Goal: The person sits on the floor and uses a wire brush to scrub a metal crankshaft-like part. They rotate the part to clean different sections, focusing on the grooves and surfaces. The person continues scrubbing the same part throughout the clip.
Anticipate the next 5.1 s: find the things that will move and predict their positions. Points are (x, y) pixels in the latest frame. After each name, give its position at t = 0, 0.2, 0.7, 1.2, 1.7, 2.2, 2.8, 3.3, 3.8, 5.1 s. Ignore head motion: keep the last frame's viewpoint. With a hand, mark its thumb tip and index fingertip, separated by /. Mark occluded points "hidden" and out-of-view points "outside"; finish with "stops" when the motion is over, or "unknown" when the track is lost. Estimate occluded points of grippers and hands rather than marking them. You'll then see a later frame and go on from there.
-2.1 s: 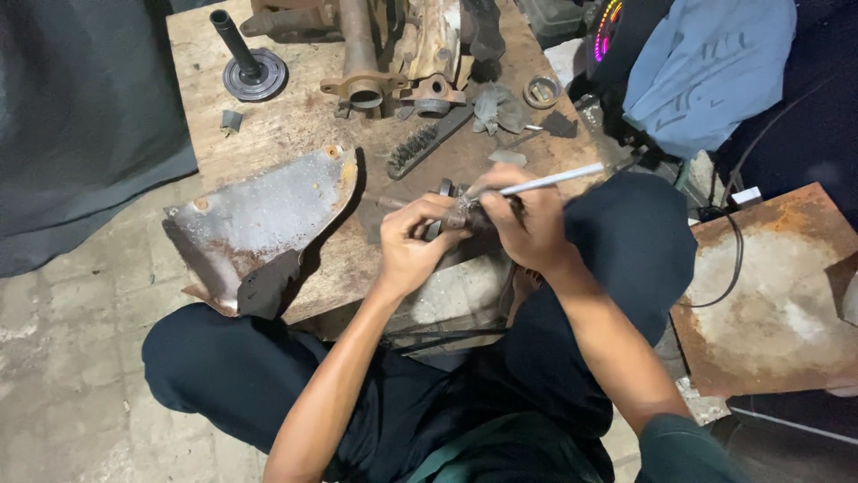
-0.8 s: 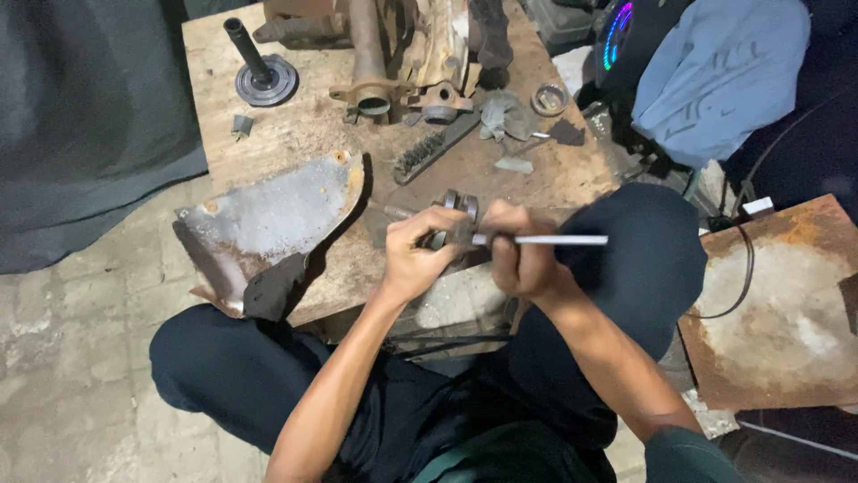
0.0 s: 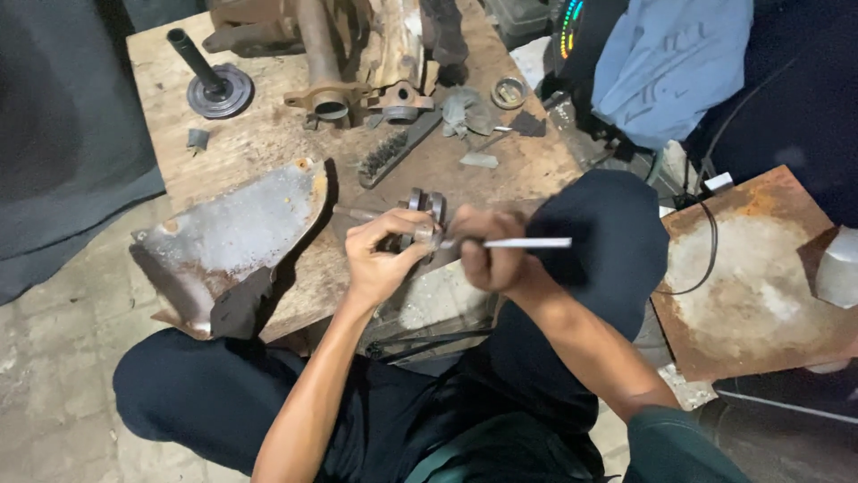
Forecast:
small wire brush with light grey handle: (499, 243) (503, 221) (488, 240) (483, 248) (493, 244) (495, 228) (498, 247) (496, 236) (499, 243) (496, 225)
right hand: (462, 239)/(451, 236) (476, 218)/(459, 220) (456, 243)/(445, 226) (448, 249)/(439, 238) (465, 238)/(451, 235) (468, 222)/(453, 226) (469, 242)/(453, 242) (465, 226)/(452, 234) (472, 239)/(452, 236) (466, 213)/(453, 231)

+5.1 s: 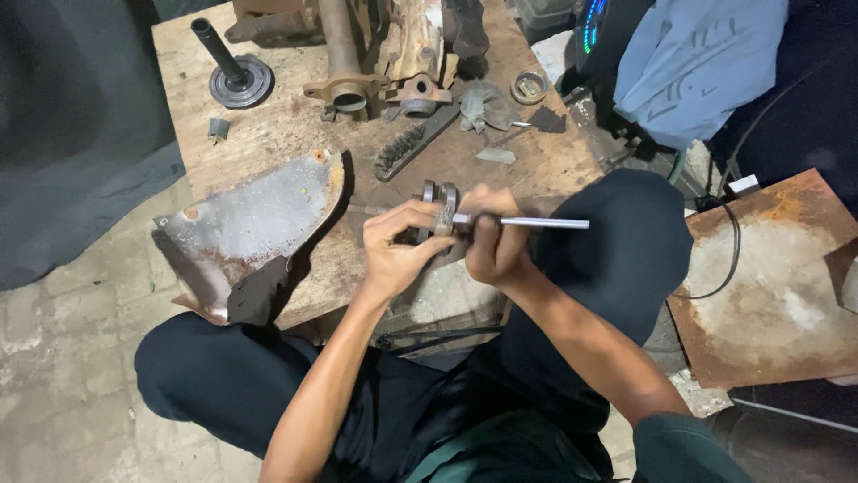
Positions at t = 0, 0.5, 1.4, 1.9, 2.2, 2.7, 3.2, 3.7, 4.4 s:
small wire brush with light grey handle: (513, 220) (511, 232) (521, 215) (517, 244) (518, 245) (566, 203) (517, 141) (535, 195) (508, 230)
right hand: (482, 207)/(469, 225) (481, 220)/(470, 239) (501, 190)/(485, 208) (490, 210)/(480, 235) (493, 209)/(482, 235) (546, 175)/(541, 153) (476, 128)/(469, 161) (490, 193)/(481, 213) (459, 216)/(459, 243)

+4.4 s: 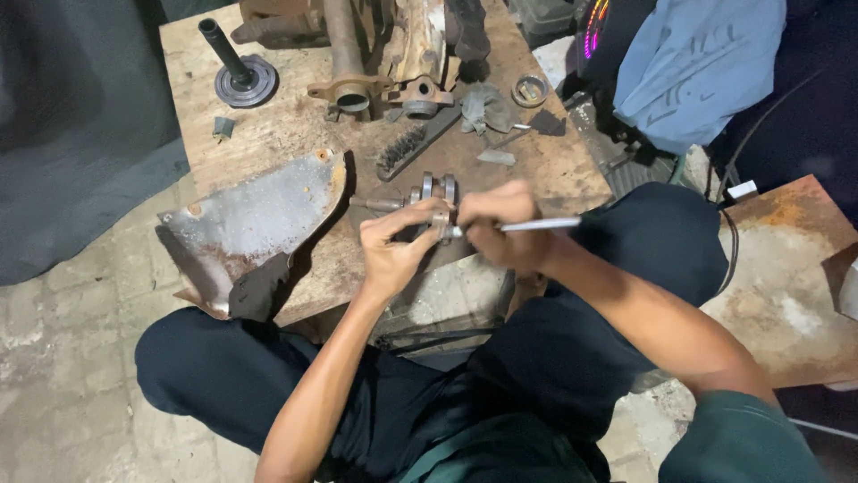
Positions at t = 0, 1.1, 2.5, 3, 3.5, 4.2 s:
small wire brush with light grey handle: (507, 227) (508, 210) (526, 167) (529, 201) (511, 226) (515, 228)
right hand: (459, 213)/(459, 239) (468, 193)/(466, 222) (488, 157)/(481, 173) (484, 194)/(475, 214) (469, 190)/(469, 226) (479, 192)/(474, 225)

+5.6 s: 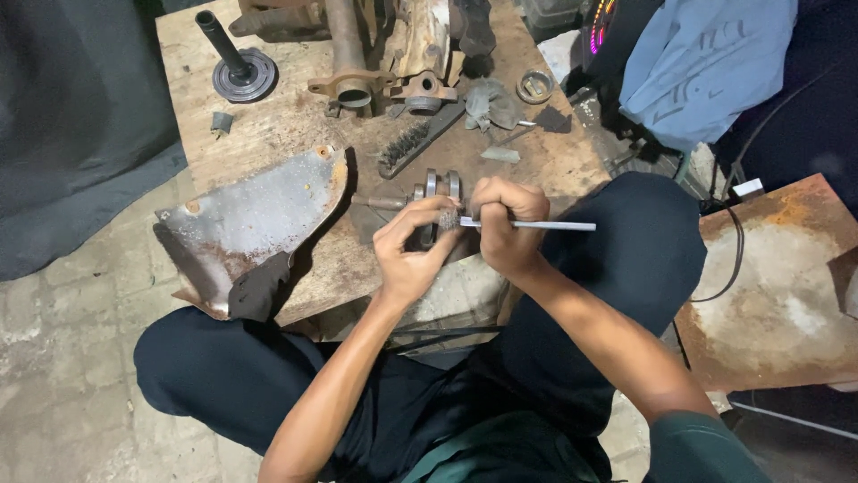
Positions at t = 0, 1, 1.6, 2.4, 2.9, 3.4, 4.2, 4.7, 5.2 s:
small wire brush with light grey handle: (517, 224) (522, 234) (521, 233) (524, 223) (545, 212) (525, 218) (525, 211) (543, 193) (523, 232)
right hand: (480, 192)/(475, 225) (484, 193)/(476, 229) (490, 193)/(479, 230) (478, 186)/(466, 205) (507, 178)/(501, 209) (482, 188)/(486, 223) (473, 191)/(481, 226) (505, 175)/(499, 201) (474, 207)/(486, 240)

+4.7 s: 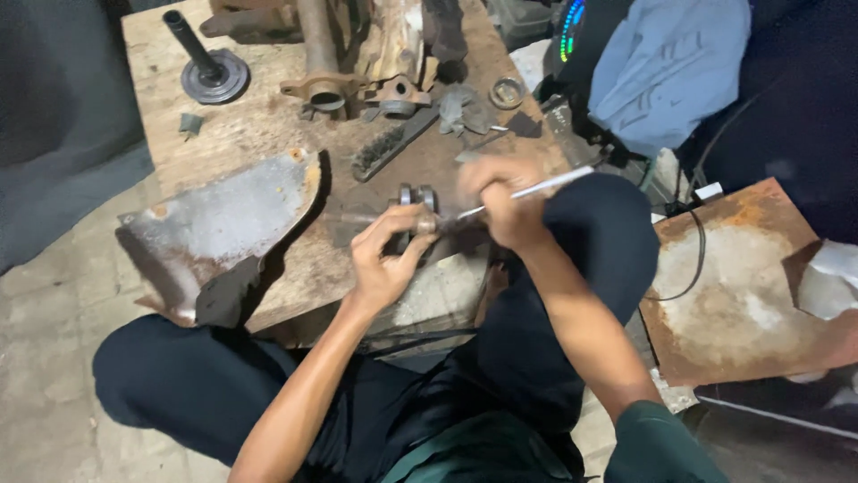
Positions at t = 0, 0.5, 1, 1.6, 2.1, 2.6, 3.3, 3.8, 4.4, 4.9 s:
small wire brush with light grey handle: (515, 195) (496, 233) (499, 191) (505, 213) (493, 224) (522, 188) (532, 206) (502, 218) (516, 192) (529, 206)
metal crankshaft with connecting rod: (412, 219) (411, 219) (410, 215) (411, 215) (414, 221) (415, 242) (423, 256) (424, 258) (427, 254) (422, 241)
left hand: (438, 228)/(432, 226) (436, 232)/(427, 229) (438, 229)/(428, 227) (438, 225)/(429, 225) (436, 226)/(428, 226) (444, 219)/(435, 218) (450, 226)/(443, 223) (446, 224)/(437, 218) (455, 225)/(449, 223) (445, 220)/(440, 219)
right hand: (478, 177)/(473, 202) (448, 208)/(461, 241) (463, 157)/(463, 194) (447, 197)/(460, 230) (443, 203)/(450, 232) (491, 144)/(487, 177) (480, 178)/(484, 209) (463, 189)/(465, 224) (481, 160)/(477, 195) (491, 167)/(487, 205)

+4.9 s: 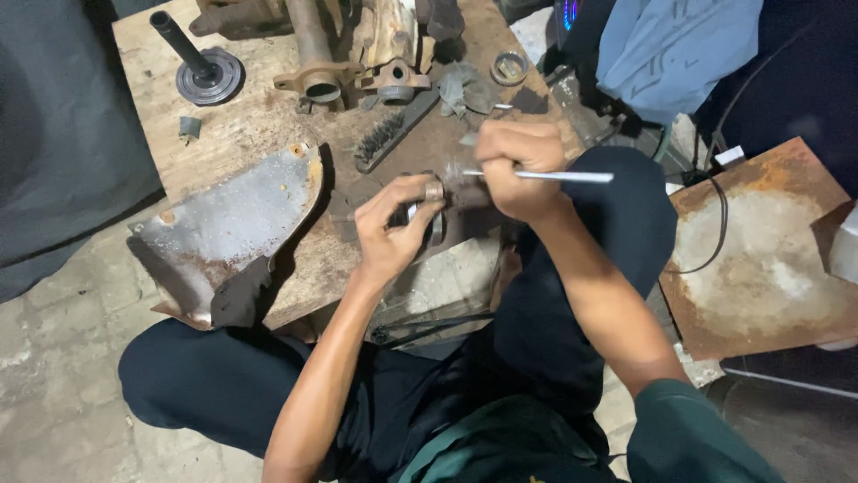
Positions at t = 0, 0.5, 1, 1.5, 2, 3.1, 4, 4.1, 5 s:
small wire brush with light grey handle: (528, 174) (530, 174) (511, 187) (505, 196) (506, 200) (489, 210) (471, 158) (491, 148) (485, 177)
metal crankshaft with connecting rod: (421, 219) (417, 211) (410, 204) stops
left hand: (443, 196)/(437, 195) (444, 206)/(441, 205) (442, 209)/(438, 210) (438, 212)/(432, 211) (443, 214)/(440, 211) (438, 222)/(431, 222) (437, 217)/(429, 216) stops
right hand: (486, 137)/(485, 177) (482, 145)/(479, 186) (461, 175)/(465, 208) (444, 177)/(458, 214) (448, 179)/(462, 213) (434, 218)/(434, 222) (432, 197)/(440, 217) (442, 167)/(450, 191) (430, 191)/(447, 216)

